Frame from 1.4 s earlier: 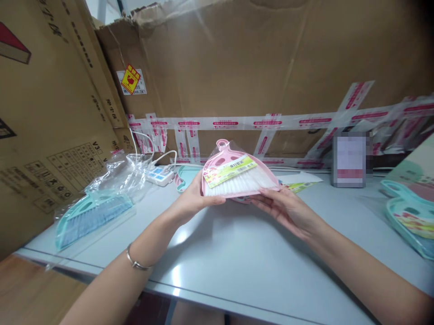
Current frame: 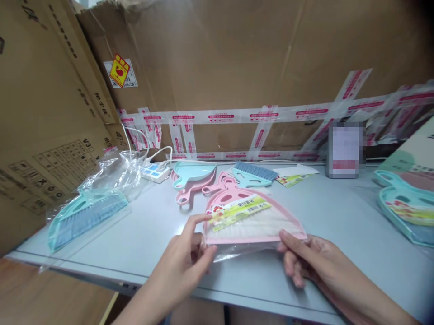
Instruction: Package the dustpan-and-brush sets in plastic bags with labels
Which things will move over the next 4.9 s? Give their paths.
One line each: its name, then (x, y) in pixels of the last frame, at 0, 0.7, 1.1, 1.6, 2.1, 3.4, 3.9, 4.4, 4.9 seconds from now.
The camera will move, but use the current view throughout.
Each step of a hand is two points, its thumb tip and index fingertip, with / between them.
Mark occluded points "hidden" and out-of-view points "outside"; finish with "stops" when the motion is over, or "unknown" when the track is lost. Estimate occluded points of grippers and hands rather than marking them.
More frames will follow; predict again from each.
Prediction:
bagged pink dustpan-and-brush set: (247, 215) (247, 237) (247, 255) (252, 259) (249, 255) hidden outside stops
teal dustpan: (194, 172) (194, 172) (194, 172) (194, 172) (194, 172) (194, 172) (188, 172) (218, 313) (255, 250)
left hand: (214, 244)/(212, 221) (216, 270)/(216, 248) (205, 299)/(224, 288) outside/(224, 289) (216, 272)/(210, 272) (179, 197)/(179, 189) (168, 177)/(164, 177) (158, 216)/(161, 194) (217, 203)/(218, 192)
right hand: (274, 233)/(276, 254) (236, 293)/(230, 295) (305, 322)/outside outside (303, 282)/(314, 263) unknown

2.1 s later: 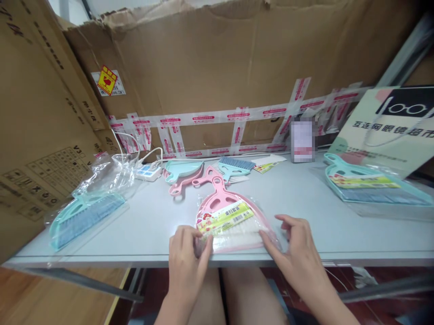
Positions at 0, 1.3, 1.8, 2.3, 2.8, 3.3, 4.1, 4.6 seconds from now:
bagged pink dustpan-and-brush set: (229, 221) hidden (362, 177) stops
teal dustpan: (182, 169) (182, 169) (178, 167) (205, 250) (237, 223) (229, 207) (220, 211) (226, 209)
teal brush with blue bristles: (234, 167) (234, 167) (234, 167) (234, 167) (234, 167) (232, 167) (251, 172) (225, 205)
left hand: (206, 236)/(201, 238) (172, 186)/(172, 181) (161, 171)/(157, 172) (158, 190)/(158, 178) (203, 187)/(204, 180) (204, 197)/(204, 193) (201, 191)/(200, 194) (211, 193)/(203, 195)

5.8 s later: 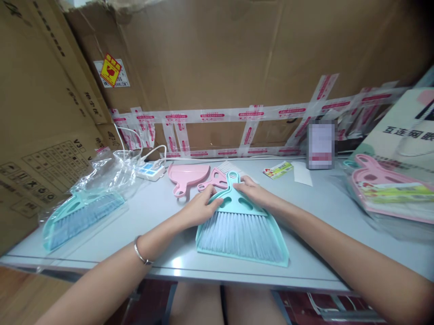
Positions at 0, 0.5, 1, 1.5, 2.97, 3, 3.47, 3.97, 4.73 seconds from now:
teal dustpan: (239, 227) (242, 230) (226, 209) (228, 210) (224, 191) (224, 191) (222, 180) (208, 160) (237, 183)
teal brush with blue bristles: (237, 220) (240, 222) (224, 203) (226, 205) (223, 184) (223, 184) (219, 175) (204, 156) (233, 177)
yellow-green paper label: (278, 169) (278, 169) (276, 173) (265, 191) (229, 197) (229, 197) (228, 193) (218, 164) (247, 188)
left hand: (222, 198)/(216, 201) (224, 198)/(217, 201) (209, 188)/(203, 191) (211, 189)/(206, 192) (214, 186)/(205, 172) (213, 184)/(205, 172) (213, 180)/(202, 170) (200, 169)/(186, 159) (126, 175)/(125, 176)
right hand: (232, 184)/(234, 184) (229, 185)/(233, 183) (271, 181)/(271, 180) (261, 182)/(269, 179) (242, 188)/(249, 196) (242, 187)/(250, 196) (238, 184)/(246, 193) (241, 178)/(251, 180) (240, 181)/(240, 174)

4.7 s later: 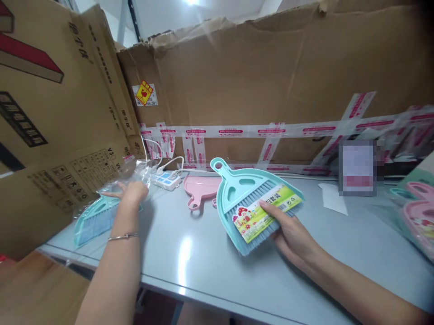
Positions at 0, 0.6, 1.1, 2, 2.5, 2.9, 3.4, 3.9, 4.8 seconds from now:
teal dustpan: (254, 203) (251, 218) (263, 191) (262, 193) (245, 192) (241, 197) (240, 185) (240, 182) (244, 181)
teal brush with blue bristles: (251, 198) (247, 212) (261, 188) (260, 190) (243, 189) (240, 194) (240, 183) (240, 180) (244, 180)
yellow-green paper label: (266, 210) (263, 218) (273, 202) (271, 203) (249, 199) (239, 196) (238, 182) (240, 179) (245, 181)
clear plastic bag: (130, 174) (212, 166) (246, 169) (249, 178) (242, 182) (241, 191) (240, 184) (239, 183) (243, 188)
left hand: (147, 182)/(145, 183) (202, 188)/(207, 169) (240, 218)/(248, 193) (241, 200)/(243, 197) (233, 203)/(228, 190) (224, 200)/(225, 196) (231, 204)/(226, 183) (221, 192)/(220, 197) (225, 220)/(226, 174)
right hand: (258, 201)/(258, 193) (253, 205)/(250, 201) (262, 197)/(262, 191) (263, 196)/(265, 191) (263, 196)/(271, 202) (263, 208)/(253, 187) (257, 202)/(259, 198) (258, 199)/(256, 194) (261, 200)/(268, 204)

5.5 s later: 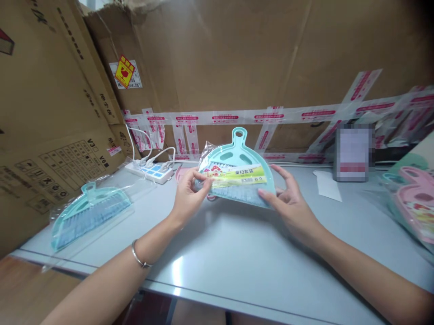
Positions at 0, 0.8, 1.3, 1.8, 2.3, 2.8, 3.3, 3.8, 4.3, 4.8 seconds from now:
teal dustpan: (239, 172) (280, 176) (305, 187) (299, 187) stops
teal brush with blue bristles: (239, 168) (278, 172) (304, 185) (298, 185) stops
yellow-green paper label: (237, 176) (283, 181) (305, 190) (299, 187) stops
clear plastic bag: (236, 173) (278, 177) (307, 190) (303, 192) stops
pink dustpan: (183, 175) (183, 175) (183, 175) (183, 175) (183, 175) (196, 181) (202, 182) (209, 217) (210, 225) (225, 227)
pink brush with white bristles: (235, 188) (235, 188) (235, 188) (235, 188) (235, 188) (247, 175) (278, 162) (265, 197) (245, 199) (234, 212)
left hand: (212, 180)/(205, 183) (228, 200)/(223, 178) (213, 186)/(214, 180) (206, 195)/(197, 202) (214, 197)/(213, 199) (199, 187)/(187, 178) (188, 171)/(179, 166) (197, 160)/(204, 162) (215, 180)/(216, 184) (227, 188)/(226, 182)
right hand: (257, 191)/(271, 165) (303, 166)/(299, 171) (325, 175)/(330, 186) unknown

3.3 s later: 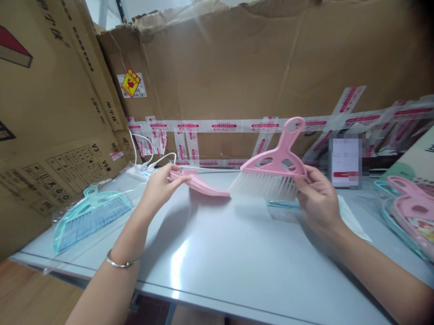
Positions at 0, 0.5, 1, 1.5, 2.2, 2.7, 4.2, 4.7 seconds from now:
pink dustpan: (203, 187) (210, 219) (211, 227) (225, 229) (232, 232) (230, 237) (222, 243) (215, 232)
pink brush with white bristles: (273, 170) (261, 202) (243, 203) (233, 216) (228, 222) (225, 226) (221, 233) (214, 225)
yellow-green paper label: (354, 221) (354, 221) (354, 221) (354, 221) (354, 221) (354, 221) hidden (242, 223)
left hand: (190, 177)/(182, 172) (199, 166)/(206, 169) (216, 185)/(217, 189) (227, 193)/(226, 188) (227, 194)/(224, 195) (224, 187)/(219, 198) (220, 190)/(215, 199) (216, 186)/(212, 194)
right hand: (292, 174)/(291, 168) (280, 186)/(272, 188) (256, 197)/(253, 195) (245, 208)/(248, 206) (239, 208)/(232, 208) (237, 209)/(227, 208) unknown

